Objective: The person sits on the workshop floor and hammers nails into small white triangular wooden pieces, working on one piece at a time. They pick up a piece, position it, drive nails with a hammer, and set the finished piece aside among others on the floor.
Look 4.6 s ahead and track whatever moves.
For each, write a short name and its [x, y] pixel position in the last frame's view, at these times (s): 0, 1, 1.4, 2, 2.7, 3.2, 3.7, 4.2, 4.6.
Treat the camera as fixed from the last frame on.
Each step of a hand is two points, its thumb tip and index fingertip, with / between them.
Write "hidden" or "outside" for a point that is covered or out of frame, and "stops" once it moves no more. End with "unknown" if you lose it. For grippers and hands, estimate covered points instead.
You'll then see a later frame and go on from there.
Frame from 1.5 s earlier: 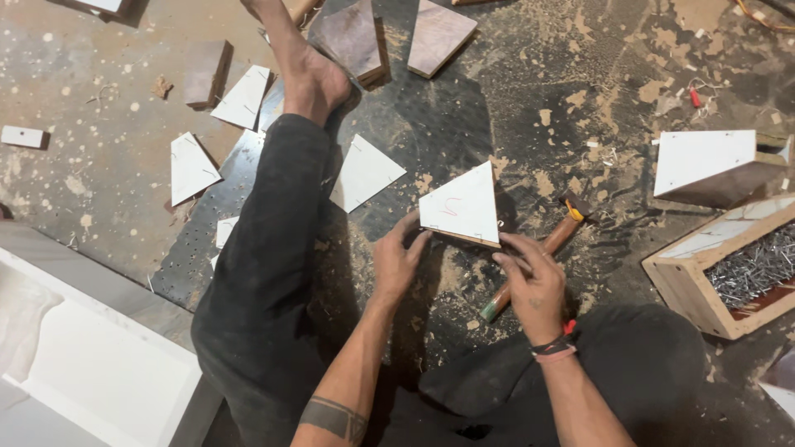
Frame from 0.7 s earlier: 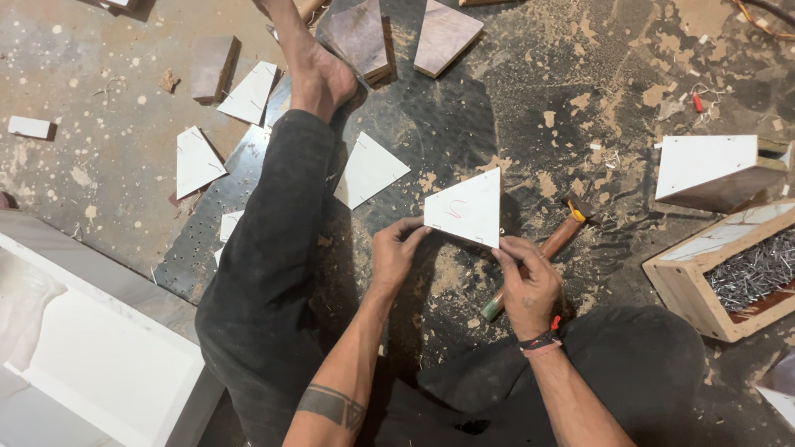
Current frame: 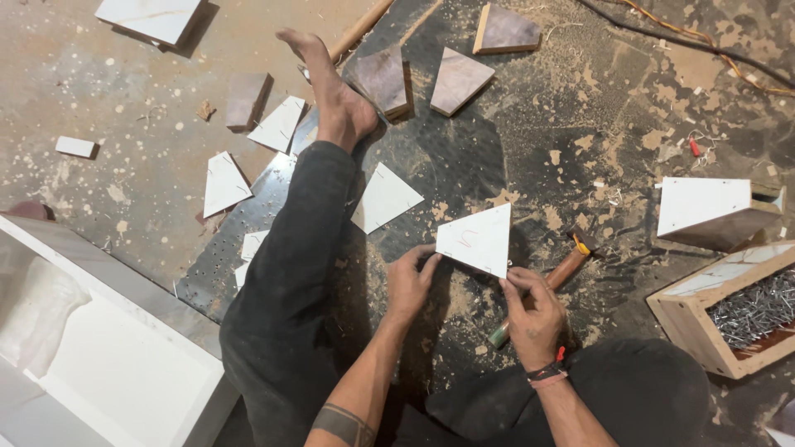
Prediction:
white-faced trapezoid wooden assembly: [478, 243] [487, 241] [492, 241] [491, 241] [488, 235] [491, 231] [480, 233] [487, 235] [490, 236]
left hand: [437, 258]/[434, 248] [462, 252]/[445, 239] [465, 258]/[448, 240] [451, 254]/[447, 246] [472, 246]/[455, 230] [473, 244]/[453, 224] [464, 248]/[438, 223] [464, 259]/[465, 248] [466, 256]/[468, 243]

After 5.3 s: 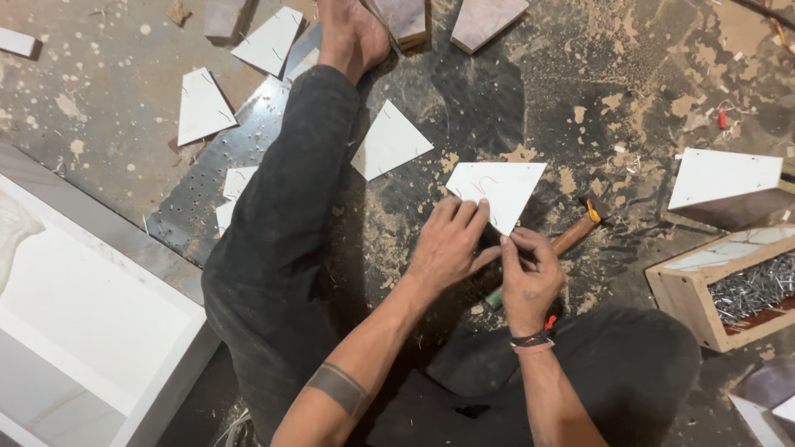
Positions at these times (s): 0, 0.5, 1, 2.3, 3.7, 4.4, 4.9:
right hand: [506, 240]/[510, 237] [508, 240]/[514, 235] [508, 238]/[515, 232] [500, 235]/[515, 216] [496, 238]/[507, 220] stops

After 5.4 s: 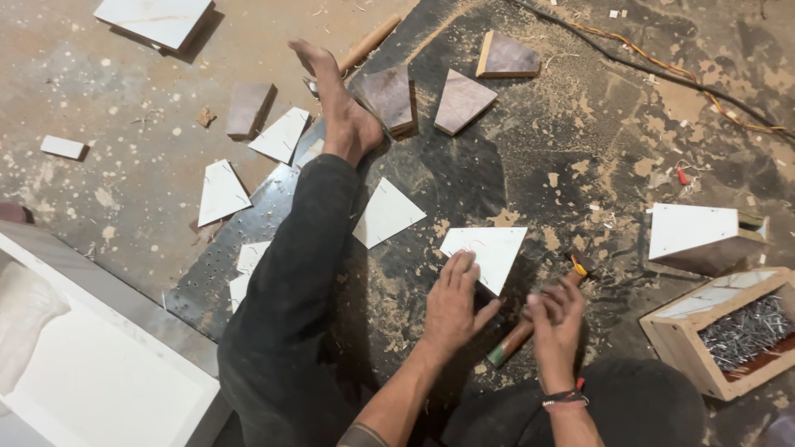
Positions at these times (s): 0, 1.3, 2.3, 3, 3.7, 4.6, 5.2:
wooden-handled hammer: [537, 315] [569, 307] [447, 331] [520, 316] [502, 309] [488, 309] [375, 311]
white-faced trapezoid wooden assembly: [488, 256] [489, 256] [495, 257] [497, 258] [509, 261] [513, 263] [516, 264]
left hand: [499, 304]/[474, 264] [498, 304]/[477, 267] [514, 313]/[487, 268] [482, 297]/[470, 270] [464, 265]/[466, 250] stops
right hand: [533, 298]/[562, 279] [573, 357]/[577, 321] [595, 372]/[588, 313] [588, 362]/[586, 319] [569, 354]/[570, 314] [562, 353]/[563, 313] [534, 328]/[528, 278]

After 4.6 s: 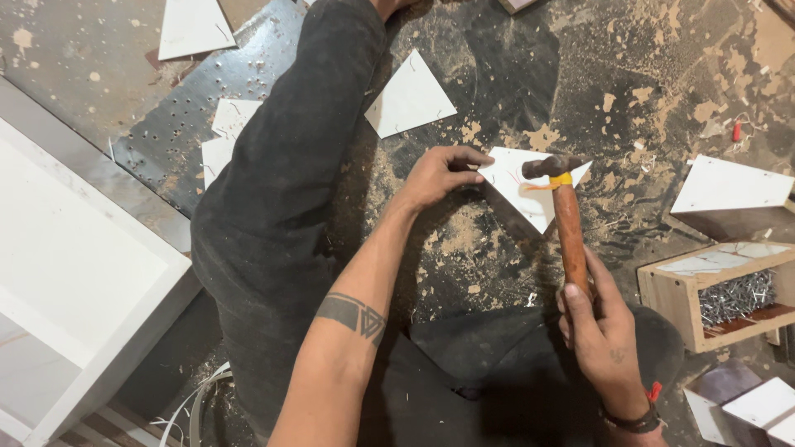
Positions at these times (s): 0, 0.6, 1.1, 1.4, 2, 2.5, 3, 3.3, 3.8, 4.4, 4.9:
wooden-handled hammer: [570, 236] [560, 216] [600, 220] [600, 249] [602, 243] [615, 263] [582, 251] [609, 248] [610, 271] [651, 263] [593, 231]
white-faced trapezoid wooden assembly: [532, 187] [536, 189] [539, 193] [539, 191] [539, 194] [547, 190] [558, 185] [556, 183] [551, 188] [552, 186] [580, 169]
left hand: [479, 180]/[489, 161] [484, 182]/[491, 166] [489, 195]/[498, 162] [487, 198]/[497, 149] [485, 199]/[495, 146] [492, 197]/[496, 154] [496, 193]/[502, 152] [493, 194]/[501, 156] [488, 197]/[496, 156] [483, 189]/[493, 151] [494, 174]/[524, 134]
right hand: [569, 290]/[579, 250] [576, 264]/[595, 207] [602, 277]/[615, 231] [588, 300]/[602, 263] [609, 310]/[631, 261] [614, 307]/[644, 254] [599, 295]/[608, 247] [620, 299]/[635, 255] [634, 328]/[644, 290] [641, 307]/[636, 280] [563, 242]/[555, 240]

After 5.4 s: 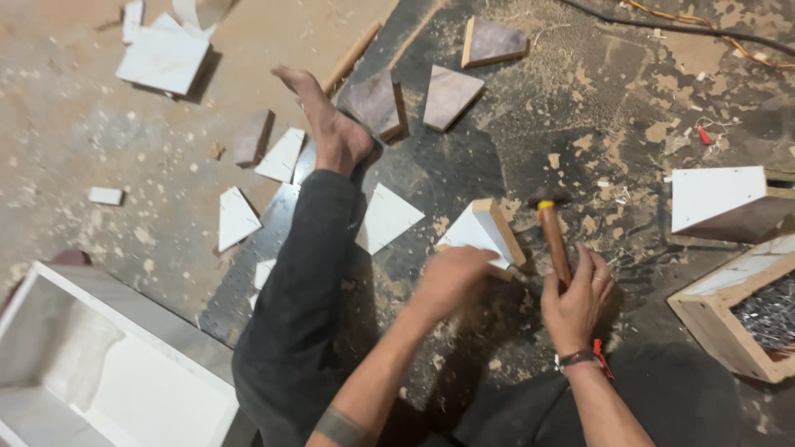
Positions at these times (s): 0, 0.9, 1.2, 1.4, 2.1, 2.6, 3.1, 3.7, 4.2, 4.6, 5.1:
white-faced trapezoid wooden assembly: [482, 238] [446, 267] [466, 271] [471, 268] [477, 250] [489, 234] stops
white trapezoid panel with nails: [388, 219] [388, 219] [388, 219] [388, 219] [411, 231] [446, 225] [500, 251] [490, 250] [478, 240] [474, 233] [474, 234]
left hand: [481, 276]/[501, 258] [436, 258]/[435, 221] [453, 269]/[438, 262] [453, 277]/[449, 273] [411, 260]/[402, 260] [461, 266]/[457, 262] [479, 285]/[459, 249] [464, 290]/[465, 256] [452, 276]/[450, 252] [444, 266]/[441, 244] [442, 264]/[437, 250]
right hand: [551, 272]/[581, 247] [471, 294]/[468, 275] [492, 288]/[520, 260] [486, 306]/[515, 243] [511, 281]/[497, 258] [475, 311]/[498, 269] [529, 267]/[530, 251] [517, 270]/[522, 252] [503, 259]/[505, 252] [496, 260]/[499, 250] [498, 263]/[501, 256]

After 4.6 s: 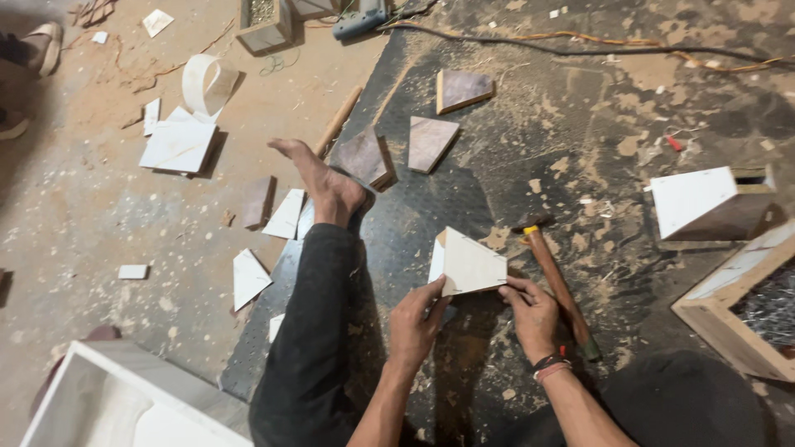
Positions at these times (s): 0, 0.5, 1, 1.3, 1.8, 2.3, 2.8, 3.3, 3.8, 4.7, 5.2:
wooden-handled hammer: [555, 281] [555, 281] [555, 281] [555, 281] [555, 281] [555, 281] [555, 281] [546, 286] [534, 325] [587, 317] [509, 315]
white-faced trapezoid wooden assembly: [439, 258] [439, 258] [439, 258] [439, 258] [494, 261] [493, 270] [470, 261] [453, 264] [432, 266] [428, 272] [418, 273]
white trapezoid panel with nails: [471, 263] [471, 264] [467, 264] [466, 264] [468, 268] [470, 269] [459, 259] [459, 257] [462, 253] [460, 252] [455, 250]
left hand: [447, 299]/[442, 278] [445, 297]/[439, 283] [446, 301]/[433, 285] [468, 295]/[430, 275] [465, 294]/[431, 272] [461, 290]/[447, 282] [459, 280]/[447, 273] [463, 279]/[442, 274] [467, 273]/[445, 268] stops
right hand: [500, 287]/[502, 276] [503, 289]/[505, 282] [495, 286]/[497, 281] [496, 286]/[499, 280] [499, 292]/[502, 287] [499, 289]/[501, 284] [491, 265]/[491, 262] [546, 317]/[563, 287] [545, 343]/[522, 349] [567, 351]/[540, 357] [514, 338]/[509, 361]

